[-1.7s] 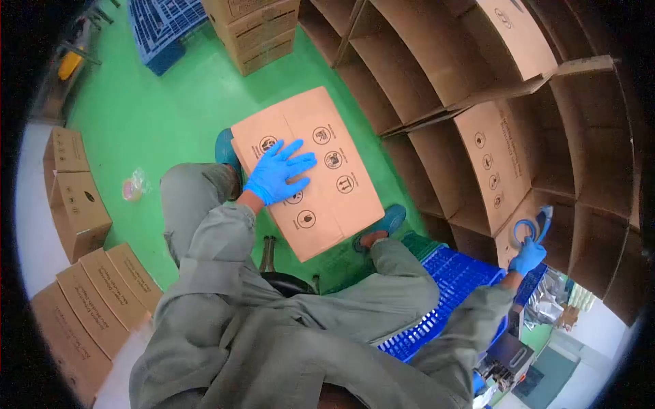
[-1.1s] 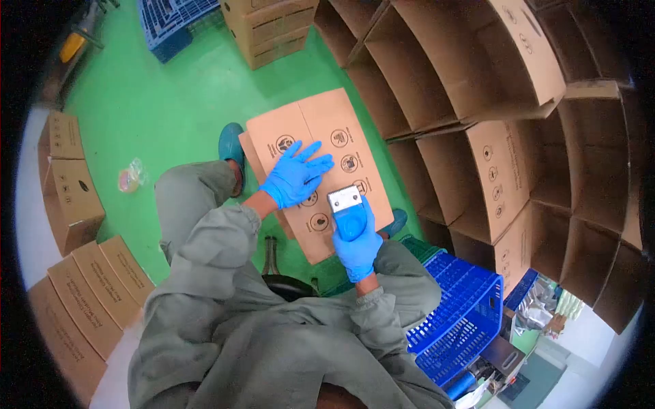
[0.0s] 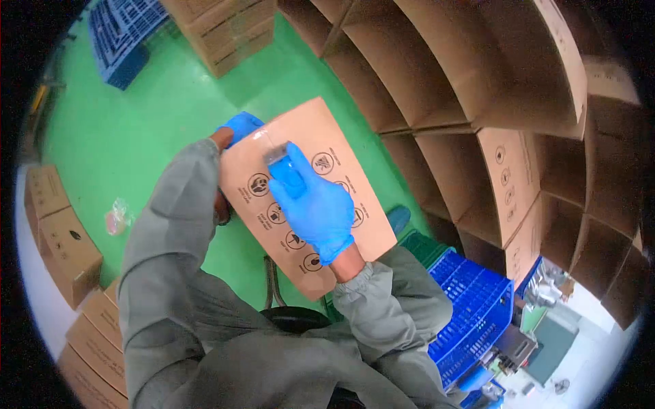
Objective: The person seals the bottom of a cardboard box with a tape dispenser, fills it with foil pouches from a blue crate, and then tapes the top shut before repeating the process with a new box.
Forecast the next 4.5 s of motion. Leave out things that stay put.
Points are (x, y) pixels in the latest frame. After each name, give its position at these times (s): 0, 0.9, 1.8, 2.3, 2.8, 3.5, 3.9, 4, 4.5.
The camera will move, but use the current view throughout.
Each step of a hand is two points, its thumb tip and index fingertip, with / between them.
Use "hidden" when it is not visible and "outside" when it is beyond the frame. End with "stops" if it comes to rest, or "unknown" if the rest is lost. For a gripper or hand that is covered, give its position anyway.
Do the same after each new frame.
blue tape dispenser: (286, 172) (369, 294) (363, 252) (446, 266) (530, 233) stops
printed cardboard box: (307, 196) (329, 225) (334, 226) (336, 227) (312, 218) (212, 190) (148, 92) (152, 90) (154, 66)
left hand: (262, 130)/(257, 131) (368, 213)/(372, 177) unknown
right hand: (273, 186)/(297, 148) (367, 306)/(372, 287) (365, 263)/(366, 259) (454, 271)/(460, 272) (533, 237)/(533, 239) (318, 215)/(289, 205) (231, 145)/(247, 132) (244, 171)/(269, 149) (252, 185)/(277, 160)

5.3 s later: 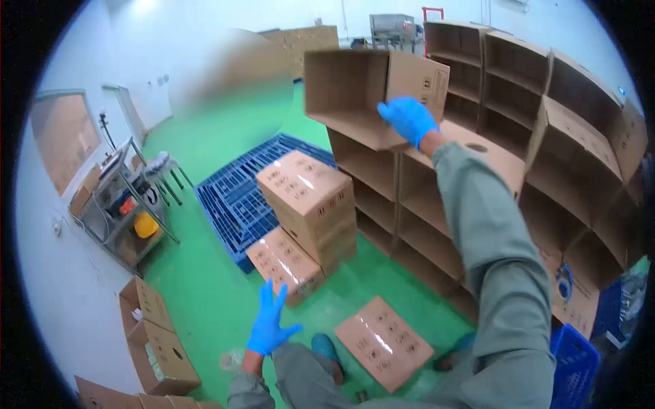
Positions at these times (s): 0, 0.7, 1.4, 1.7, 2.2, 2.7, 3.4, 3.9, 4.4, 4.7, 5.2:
printed cardboard box: (374, 97) (394, 332) (390, 341) (401, 342) (403, 341) (397, 345) (403, 347) (408, 345) (399, 344) (404, 350) (405, 350)
silver foil pouch: hidden hidden outside outside (537, 303) (372, 331) stops
silver foil pouch: hidden hidden hidden hidden hidden hidden outside (586, 357) (413, 352) (411, 362) (411, 362)
left hand: (300, 326)/(283, 283) (369, 368)/(374, 361) (374, 382)/(381, 379) (384, 390)/(387, 379) (412, 407)/(412, 401) outside/(410, 403) outside/(409, 403) outside/(426, 407) (429, 404)/(423, 399) stops
right hand: (388, 113)/(389, 112) (442, 376)/(441, 375) outside outside (552, 348)/(579, 326) (521, 348)/(525, 340) outside (582, 383)/(593, 378) (460, 340)/(464, 325) (548, 375)/(551, 372) outside

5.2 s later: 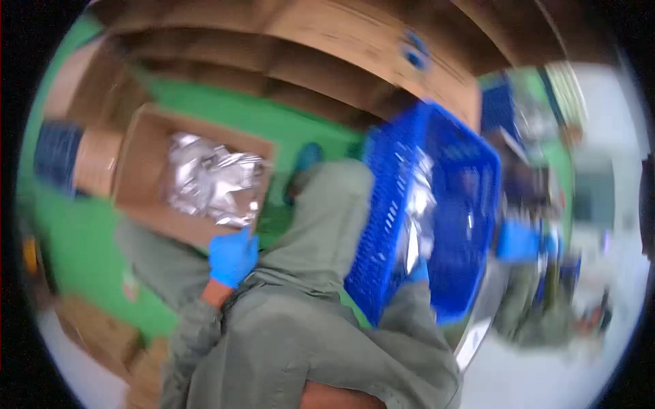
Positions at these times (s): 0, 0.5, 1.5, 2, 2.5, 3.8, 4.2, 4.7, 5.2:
silver foil pouch: (418, 225) (476, 193) (183, 167) (183, 167) (183, 167) (183, 167) (183, 167) (183, 167) hidden
silver foil pouch: hidden hidden (400, 225) (431, 236) (425, 120) (225, 193) stops
silver foil pouch: hidden hidden hidden hidden hidden (405, 231) (426, 244) (348, 79) (174, 176)
left hand: (254, 239)/(247, 238) (255, 237)/(248, 240) (254, 236)/(246, 239) (253, 238)/(244, 238) (257, 246)/(245, 236) (219, 212)/(214, 178) (182, 217)/(170, 192) (118, 198)/(106, 184) (172, 162)/(162, 133)
right hand: (412, 254)/(413, 252) (482, 210)/(501, 205) (413, 252)/(414, 255) (427, 234)/(421, 241) (431, 213)/(462, 174) (387, 250)/(381, 246) (430, 237)/(426, 235) (442, 147)/(524, 121) (267, 136)/(267, 127)

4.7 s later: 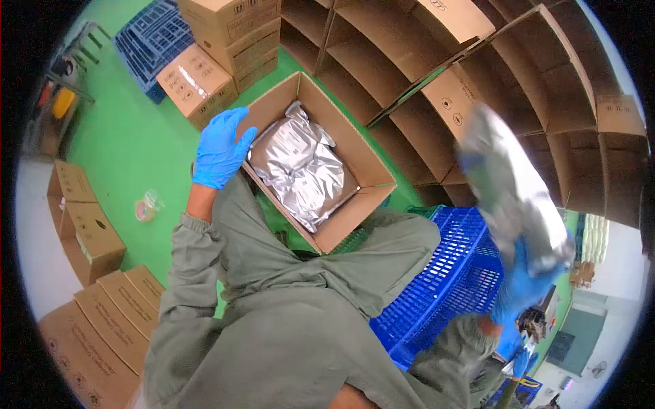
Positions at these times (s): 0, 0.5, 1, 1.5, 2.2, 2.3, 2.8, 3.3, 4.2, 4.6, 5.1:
printed cardboard box: (310, 164) (310, 164) (310, 164) (310, 164) (310, 164) (310, 164) (310, 162) (320, 164) (306, 166) (304, 167) (297, 164)
silver foil pouch: (512, 189) (300, 150) (297, 153) (304, 139) (304, 139) (304, 139) (304, 139) (304, 139) hidden hidden hidden
silver foil pouch: hidden (474, 268) (446, 265) (466, 259) (450, 168) (367, 174) (343, 187) (332, 170) stops
left hand: (251, 131)/(247, 110) (306, 138)/(311, 109) (298, 168)/(325, 130) (304, 151)/(311, 105) (389, 169)/(389, 94) (335, 166)/(324, 122) (344, 207)/(347, 159) (308, 131)/(311, 100) (292, 213)/(282, 178) (292, 205)/(277, 173) (295, 203)/(275, 177)
right hand: (525, 240)/(563, 242) (408, 175)/(411, 168) (425, 286)/(417, 284) (467, 260)/(463, 260) (434, 194)/(442, 183) (382, 171)/(394, 152) (371, 191)/(386, 165) (378, 229)/(387, 220) (276, 143)/(284, 116) (297, 182)/(307, 157) (310, 188)/(321, 155)

